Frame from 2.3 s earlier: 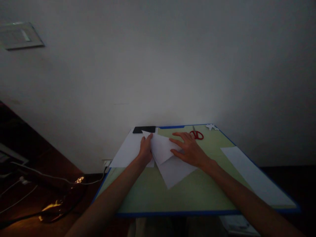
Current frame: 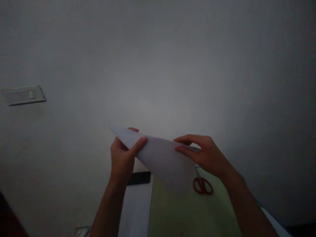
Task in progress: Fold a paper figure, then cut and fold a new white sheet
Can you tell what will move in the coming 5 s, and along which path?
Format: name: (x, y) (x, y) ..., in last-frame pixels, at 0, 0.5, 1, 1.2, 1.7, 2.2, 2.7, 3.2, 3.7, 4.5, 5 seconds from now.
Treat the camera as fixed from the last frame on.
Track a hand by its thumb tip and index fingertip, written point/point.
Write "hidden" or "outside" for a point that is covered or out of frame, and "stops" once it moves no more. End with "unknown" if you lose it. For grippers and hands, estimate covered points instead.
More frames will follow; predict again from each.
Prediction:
folded white paper sheet: (163, 158) (161, 159) (164, 161) (164, 161) (163, 163) (164, 163) (164, 163) (164, 163) (169, 160) (173, 156) (174, 156)
left hand: (145, 139)/(136, 132) (143, 133)/(136, 134) (142, 132)/(134, 133) (141, 131)/(135, 133) (140, 130)/(135, 133) (139, 131)/(134, 133) (140, 130)/(134, 133) (140, 131)/(133, 133) (134, 132)/(134, 134) (142, 141)/(139, 134) (139, 140)/(138, 137)
right hand: (177, 149)/(173, 145) (177, 150)/(173, 148) (174, 149)/(168, 142) (174, 148)/(168, 141) (174, 147)/(168, 143) (174, 148)/(169, 143) (174, 147)/(170, 141) (174, 148)/(171, 144) (178, 147)/(174, 146) (184, 144)/(179, 143) (184, 144)/(180, 143)

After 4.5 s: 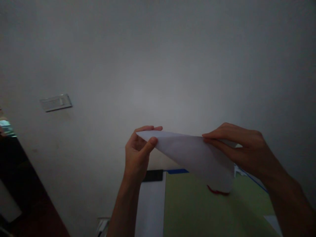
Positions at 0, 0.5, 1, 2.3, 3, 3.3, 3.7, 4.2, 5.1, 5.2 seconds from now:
folded white paper sheet: (197, 157) (199, 156) (199, 153) (201, 153) (203, 154) (203, 156) (200, 154) (202, 151) (206, 156) (206, 158)
left hand: (156, 137)/(152, 130) (153, 136)/(151, 134) (151, 135)/(151, 132) (146, 135)/(148, 134) (148, 136)/(149, 137) (146, 135)/(149, 136) (156, 142)/(153, 135) (152, 138)/(151, 135) (167, 146)/(161, 131) (164, 143)/(160, 137)
right hand: (210, 141)/(203, 140) (210, 140)/(204, 140) (212, 140)/(206, 138) (213, 141)/(209, 140) (213, 140)/(210, 140) (213, 140)/(210, 140) (213, 140)/(209, 139) (214, 139)/(210, 139) (214, 141)/(211, 142) (214, 141)/(210, 142)

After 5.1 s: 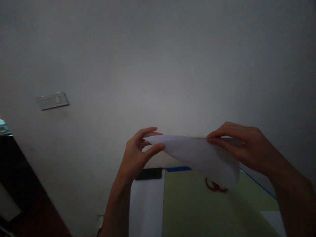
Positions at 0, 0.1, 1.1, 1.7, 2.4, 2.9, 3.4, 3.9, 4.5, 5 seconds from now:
folded white paper sheet: (203, 155) (203, 158) (205, 161) (207, 162) (207, 164) (206, 177) (205, 178) (204, 168) (209, 175) (205, 174)
left hand: (164, 146)/(157, 130) (161, 143)/(157, 136) (154, 139)/(153, 138) (150, 137)/(150, 138) (149, 134)/(148, 135) (139, 129)/(141, 133) (135, 130)/(137, 133) (138, 129)/(147, 135) (152, 135)/(154, 137) (149, 135)/(150, 142)
right hand: (212, 140)/(209, 141) (212, 141)/(208, 141) (212, 143)/(210, 144) (214, 142)/(211, 143) (212, 144)/(212, 146) (200, 148)/(201, 151) (199, 147)/(201, 150) (205, 144)/(208, 147) (205, 145)/(207, 149) (203, 145)/(204, 150)

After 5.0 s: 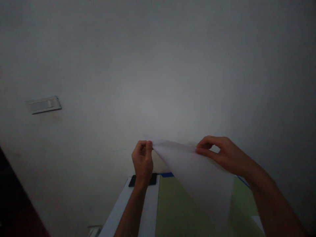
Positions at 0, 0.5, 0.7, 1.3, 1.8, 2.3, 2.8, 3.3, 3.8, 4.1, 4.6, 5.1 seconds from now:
folded white paper sheet: (198, 173) (197, 171) (198, 174) (200, 180) (198, 176) (201, 178) (205, 181) (201, 180) (200, 183) (196, 175) (197, 177) (194, 177)
left hand: (151, 141)/(152, 147) (154, 143)/(157, 145) (156, 144)/(158, 148) (158, 145)/(158, 152) (163, 147)/(164, 153) (164, 148)/(163, 155) (166, 152)/(165, 156) (168, 154)/(169, 157) (169, 155)/(165, 164) (176, 159)/(175, 159) (170, 156)/(171, 166) unknown
right hand: (196, 149)/(197, 153) (196, 149)/(198, 152) (197, 148)/(198, 152) (198, 149)/(199, 152) (198, 148)/(200, 151) (198, 147)/(200, 150) (200, 146)/(202, 150) (199, 146)/(201, 148) stops

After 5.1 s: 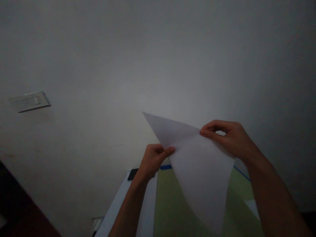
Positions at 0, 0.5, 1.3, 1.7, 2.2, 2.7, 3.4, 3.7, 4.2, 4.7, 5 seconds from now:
folded white paper sheet: (195, 163) (192, 159) (195, 163) (194, 158) (193, 154) (193, 153) (194, 146) (195, 148) (195, 142) (196, 138) (196, 137)
right hand: (199, 131)/(201, 133) (199, 131)/(200, 133) (201, 131)/(203, 132) (201, 130)/(203, 131) (202, 131)/(204, 131) (203, 129)/(206, 129) (207, 127)/(210, 126) (207, 127)/(210, 126) (210, 125)/(213, 125) (213, 123)/(216, 123) (213, 122)/(216, 122)

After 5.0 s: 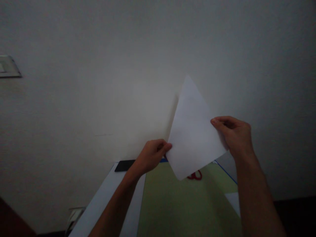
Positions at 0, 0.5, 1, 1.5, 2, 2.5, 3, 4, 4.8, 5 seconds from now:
folded white paper sheet: (194, 132) (195, 131) (194, 129) (190, 133) (188, 132) (188, 135) (188, 141) (187, 143) (188, 156) (188, 155)
left hand: (172, 145)/(167, 155) (173, 148)/(167, 156) (167, 145)/(162, 153) (165, 131)/(161, 142) (167, 130)/(162, 143) (167, 129)/(162, 143) (164, 124)/(161, 139) (159, 124)/(159, 141) (152, 124)/(153, 140) (152, 124)/(153, 140)
right hand: (211, 121)/(214, 121) (213, 121)/(216, 121) (213, 120)/(216, 120) (207, 121)/(209, 121) (206, 122)/(206, 122) (205, 122)/(205, 122) (201, 124)/(202, 126) (201, 128)/(200, 130) (195, 135)/(195, 138) (194, 135)/(194, 138)

